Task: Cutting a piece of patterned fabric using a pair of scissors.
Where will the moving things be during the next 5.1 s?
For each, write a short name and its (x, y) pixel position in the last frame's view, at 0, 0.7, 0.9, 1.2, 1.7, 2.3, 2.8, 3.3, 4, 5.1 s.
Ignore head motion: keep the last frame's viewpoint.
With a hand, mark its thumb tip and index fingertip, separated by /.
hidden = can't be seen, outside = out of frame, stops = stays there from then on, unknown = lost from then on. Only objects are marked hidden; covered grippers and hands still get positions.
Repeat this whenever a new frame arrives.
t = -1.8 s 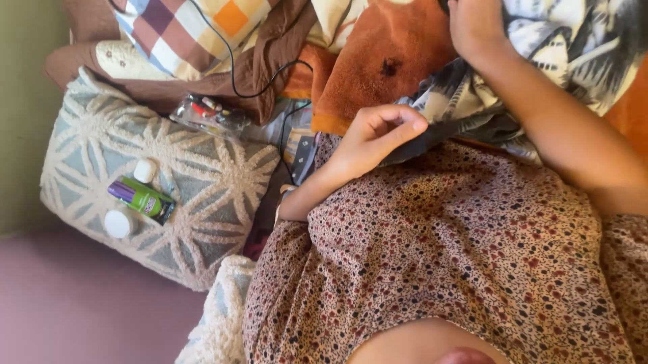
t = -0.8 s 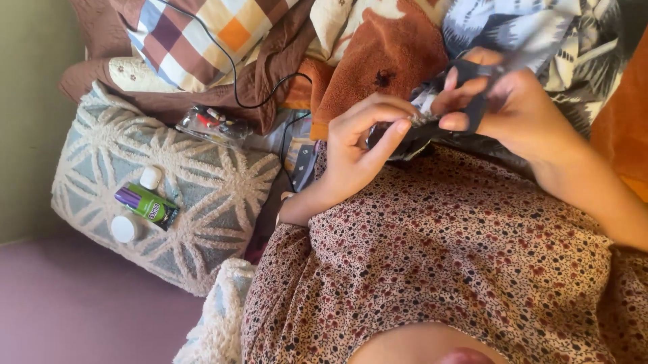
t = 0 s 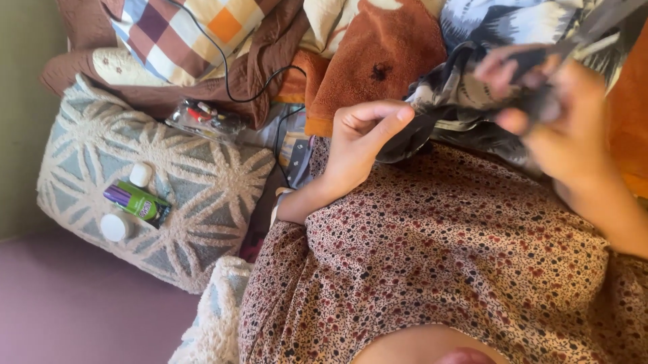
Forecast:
black-handled scissors: (560, 53) (458, 172) (457, 171) (455, 167) (517, 138) (489, 92) (542, 89) (541, 85) (533, 79) (588, 82)
black and white patterned fabric: (511, 71) (490, 76) (488, 77) (492, 79) (491, 76) (519, 67) (513, 68) (509, 65) (505, 64) (495, 76)
left hand: (407, 117)/(411, 114) (397, 113)/(402, 104) (397, 113)/(402, 104) (402, 116)/(409, 112) (403, 117)/(409, 113) (401, 104)/(398, 113) (416, 106)/(415, 107) (447, 141)/(443, 125) (409, 127)/(410, 138) (371, 69)/(375, 64)
right hand: (500, 121)/(498, 98) (468, 221)/(451, 211) (466, 221)/(452, 211) (460, 215)/(449, 205) (525, 209)/(481, 189) (450, 119)/(465, 96) (472, 124)/(472, 108) (470, 128)/(464, 117) (468, 131)/(461, 119) (511, 130)/(508, 105)

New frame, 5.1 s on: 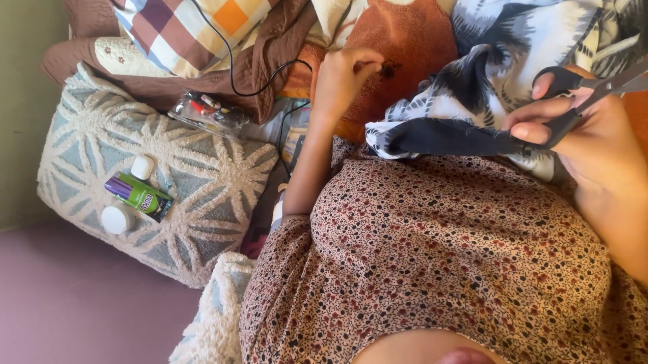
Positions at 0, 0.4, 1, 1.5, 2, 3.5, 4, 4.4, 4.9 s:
black-handled scissors: (601, 89) (602, 87) (604, 83) (604, 83) (603, 83) (599, 81) (585, 88) (583, 92) (581, 94)
black and white patterned fabric: (506, 79) (506, 76) (503, 77) (506, 77) (506, 77) (500, 76) (490, 79) stops
left hand: (379, 67)/(383, 61) (378, 76)/(378, 49) (364, 70)/(390, 43) (384, 69)/(390, 42) (367, 57)/(386, 38) (380, 50)/(395, 12) (357, 72)/(357, 74) (356, 70)/(359, 69) (360, 62)/(362, 65)
right hand: (520, 135)/(518, 109) (521, 135)/(517, 112) (524, 129)/(520, 106) (521, 129)/(518, 109) (521, 132)/(519, 108) (518, 131)/(516, 109) (513, 131)/(509, 113) (512, 134)/(509, 121) (512, 134)/(507, 120)

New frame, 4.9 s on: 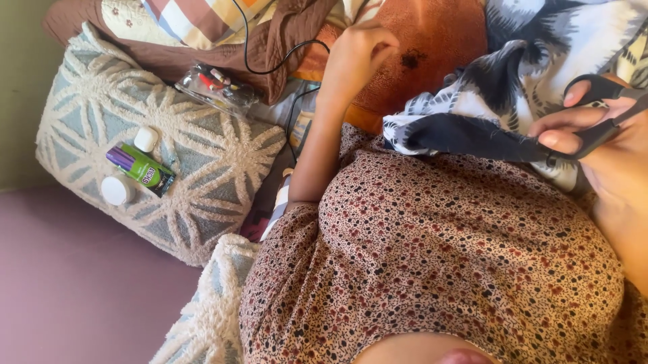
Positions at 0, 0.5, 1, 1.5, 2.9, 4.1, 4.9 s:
black-handled scissors: (630, 106) (632, 106) (631, 104) (625, 98) (614, 118) (637, 131) (526, 170)
black and white patterned fabric: (529, 83) (529, 86) (529, 86) (541, 79) (589, 78) (586, 77) (572, 83)
left hand: (391, 48)/(392, 51) (406, 46)/(406, 49) (414, 50)/(424, 46) (473, 112)/(498, 97) (512, 142)/(514, 145) (508, 152)/(517, 159) (502, 144)/(515, 138)
right hand: (546, 141)/(543, 126) (545, 142)/(541, 128) (543, 143)/(549, 121) (532, 138)/(532, 119) (532, 139)/(534, 124) (525, 151)/(523, 138) (510, 146)/(533, 137)

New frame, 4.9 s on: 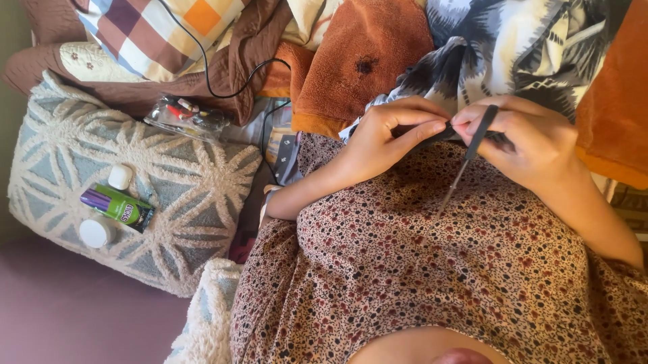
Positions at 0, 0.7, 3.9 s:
black-handled scissors: (471, 152) (501, 151) (638, 133)
long white thread: (459, 131) (461, 127) (586, 111)
left hand: (442, 130)/(454, 123) (437, 126)/(449, 119) (485, 85)/(482, 82)
right hand: (454, 131)/(470, 120) (485, 120)/(500, 116) (632, 90)/(628, 85)

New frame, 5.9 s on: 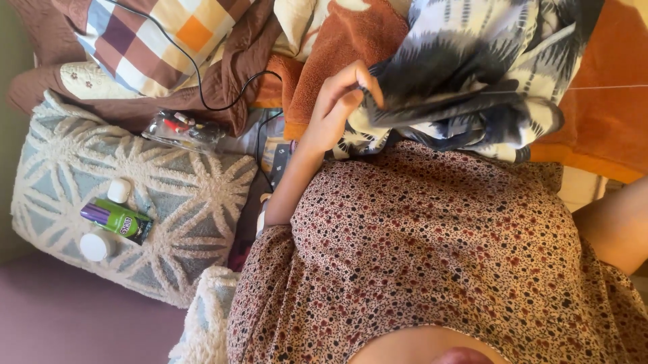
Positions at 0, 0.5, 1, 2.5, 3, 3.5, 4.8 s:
black-handled scissors: hidden hidden (627, 101) hidden hidden hidden (568, 67)
black and white patterned fabric: (476, 76) (477, 73) (475, 74) (458, 79) (478, 76) (488, 71) (459, 67)
left hand: (361, 89)/(369, 103) (466, 88)/(461, 78) (473, 84)/(482, 84) (381, 80)/(390, 92) (354, 77)/(356, 102) (500, 111)/(511, 68) (489, 86)/(488, 78)

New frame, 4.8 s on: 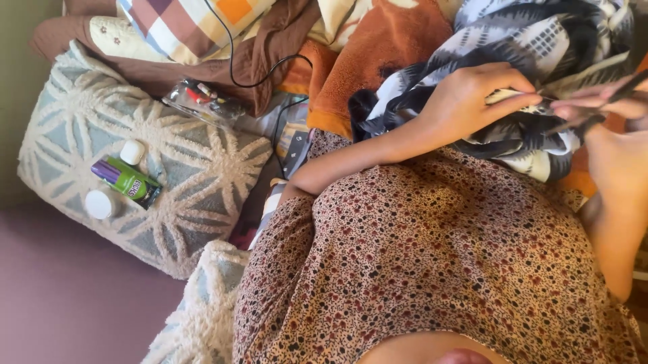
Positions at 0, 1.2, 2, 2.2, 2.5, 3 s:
black-handled scissors: (613, 98) hidden (520, 54) (506, 47) (513, 49) (521, 127)
black and white patterned fabric: (511, 79) (516, 80) (480, 122) (480, 122) (480, 122) (462, 104)
left hand: (534, 103)/(533, 95) (503, 113)/(505, 109) (459, 95)/(458, 70) (426, 70)/(428, 60) (371, 45)/(368, 39) (387, 67)/(387, 65)
right hand: (563, 98)/(566, 104) (629, 122)/(620, 105) (457, 91)/(445, 68) (438, 94)/(450, 74) (449, 83)/(467, 53) (494, 145)/(501, 139)

